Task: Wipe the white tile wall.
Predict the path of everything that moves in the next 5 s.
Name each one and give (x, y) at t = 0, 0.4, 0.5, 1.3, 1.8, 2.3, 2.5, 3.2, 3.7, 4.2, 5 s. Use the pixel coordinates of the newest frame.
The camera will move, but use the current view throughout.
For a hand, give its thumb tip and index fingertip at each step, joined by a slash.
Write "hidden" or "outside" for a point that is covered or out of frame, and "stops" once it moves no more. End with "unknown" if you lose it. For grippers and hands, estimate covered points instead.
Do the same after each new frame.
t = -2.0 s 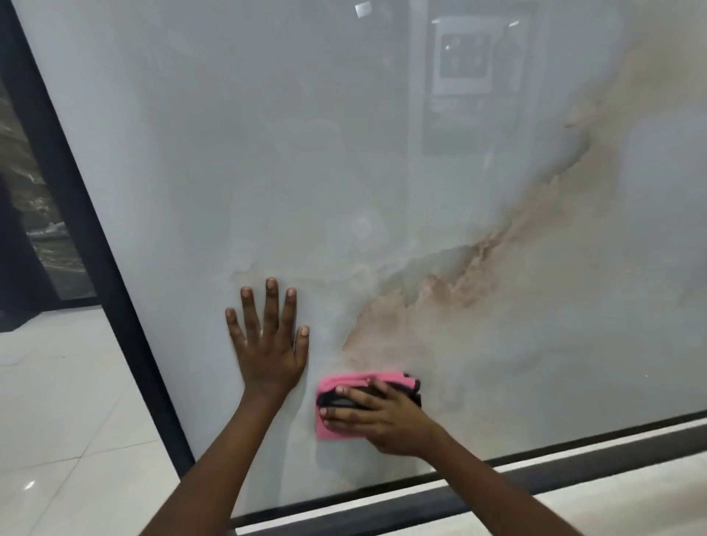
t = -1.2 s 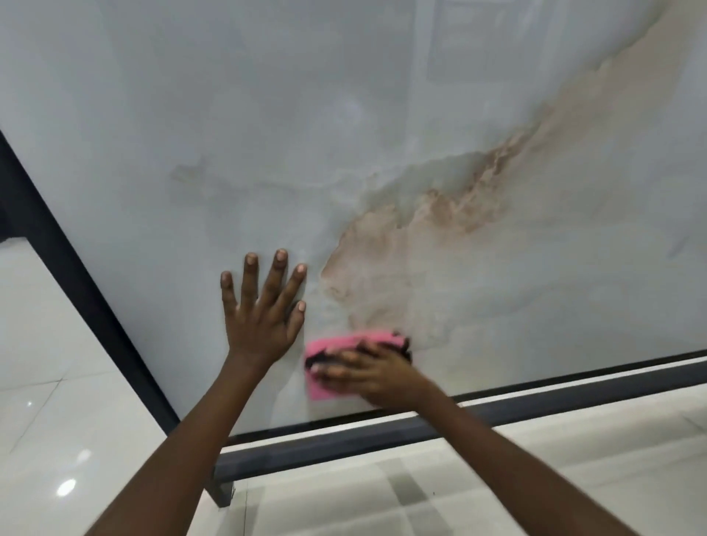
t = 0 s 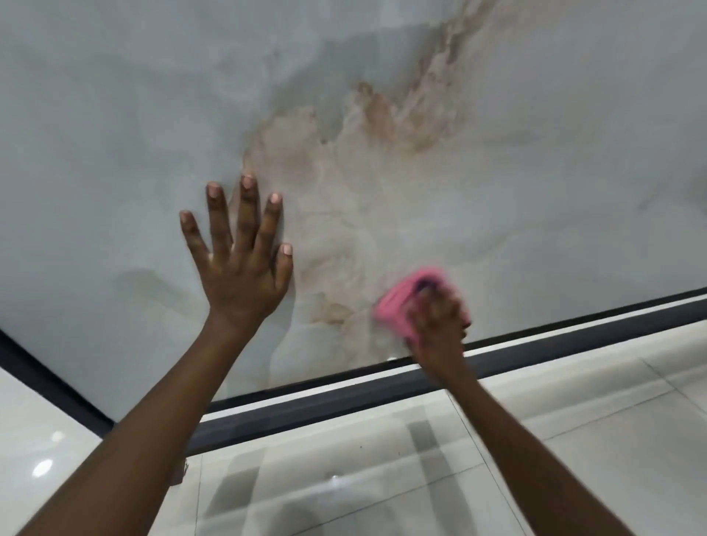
pink cloth with black trim: (421, 309) (512, 138) outside outside outside outside outside outside outside outside (523, 138)
left hand: (283, 237)/(267, 189) (255, 165)/(226, 85) (228, 114)/(181, 15) outside unknown
right hand: (409, 334)/(392, 308) (514, 150)/(552, 62) outside outside outside outside unknown

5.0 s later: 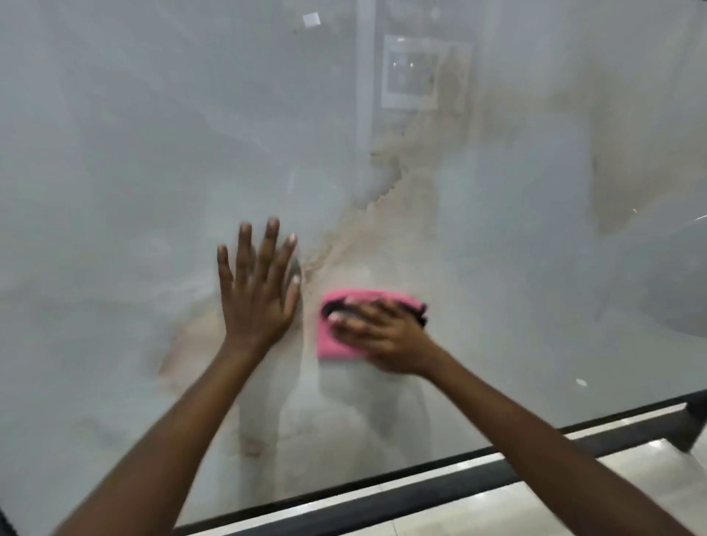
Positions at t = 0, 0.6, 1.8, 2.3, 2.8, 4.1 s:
pink cloth with black trim: (368, 324) (345, 408) (444, 395) (534, 271) (440, 344) outside
left hand: (295, 283)/(288, 241) (298, 324)/(291, 290) (344, 409)/(346, 382) (363, 306)/(358, 272) (367, 292)/(359, 256) (390, 84)/(350, 18)
right hand: (374, 317)/(350, 296) (346, 403)/(317, 398) (429, 422)/(425, 396) (530, 274)/(550, 234) (444, 330)/(426, 306) (458, 21)/outside

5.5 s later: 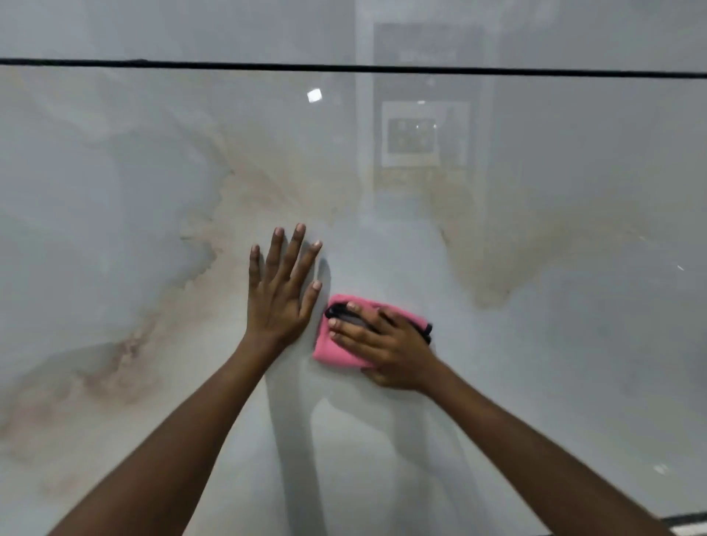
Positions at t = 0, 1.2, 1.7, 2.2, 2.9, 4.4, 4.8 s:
pink cloth with black trim: (369, 334) hidden (509, 358) (430, 482) (505, 494) (604, 153) (430, 117)
left hand: (314, 280)/(312, 237) (327, 410)/(330, 378) (350, 444)/(353, 412) (357, 469)/(362, 438) (380, 455)/(386, 425) (352, 160)/(334, 111) (354, 166)/(321, 118)

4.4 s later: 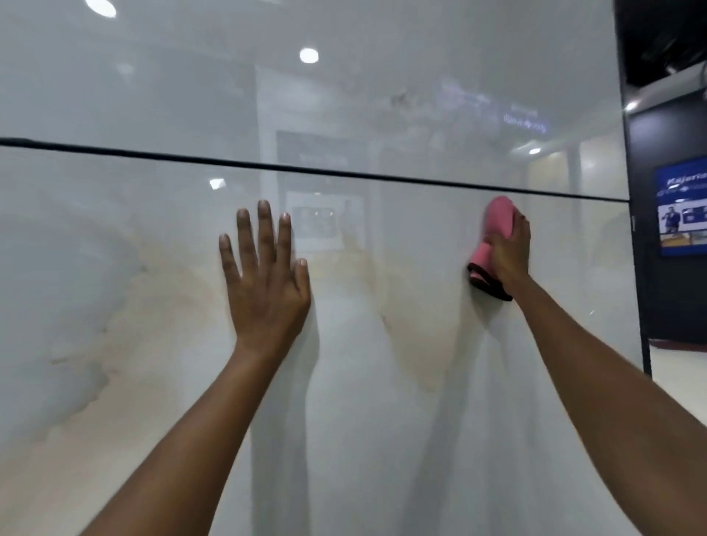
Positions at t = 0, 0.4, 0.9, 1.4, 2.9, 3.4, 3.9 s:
pink cloth with black trim: (494, 248) (364, 217) (484, 316) (460, 264) hidden (483, 527) (580, 362)
left hand: (291, 256)/(273, 209) (293, 262)/(258, 214) (414, 263)/(392, 224) (404, 272)/(392, 231) (438, 429)/(431, 388) (428, 461)/(422, 425) (446, 508)/(435, 471)
right hand: (489, 232)/(511, 209) (363, 241)/(348, 189) (481, 318)/(492, 275) (451, 280)/(444, 234) unknown

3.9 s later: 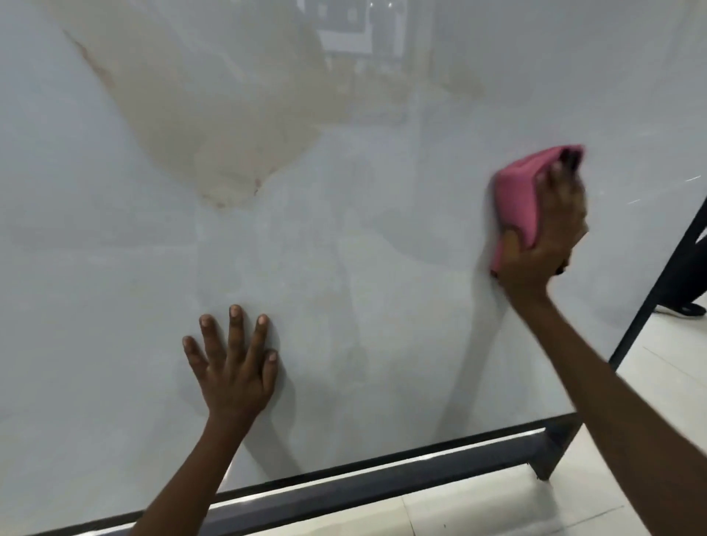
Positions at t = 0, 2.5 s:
pink cloth with black trim: (535, 206) (450, 295)
left hand: (270, 345)/(256, 306) (367, 250)/(365, 200)
right hand: (484, 230)/(502, 189) (460, 298)/(444, 272)

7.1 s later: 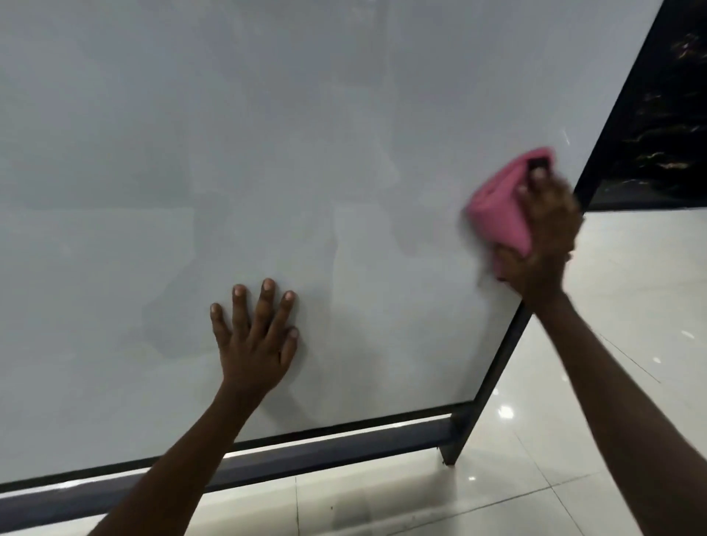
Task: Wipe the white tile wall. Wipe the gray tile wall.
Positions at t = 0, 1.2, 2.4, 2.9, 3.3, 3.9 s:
pink cloth with black trim: (514, 210) (353, 423) (309, 446) outside hidden hidden
left hand: (293, 327)/(285, 288) (293, 376)/(290, 348) (215, 460)/(217, 423) unknown
right hand: (466, 266)/(476, 227) (349, 440)/(320, 436) (300, 463)/(310, 411) outside unknown

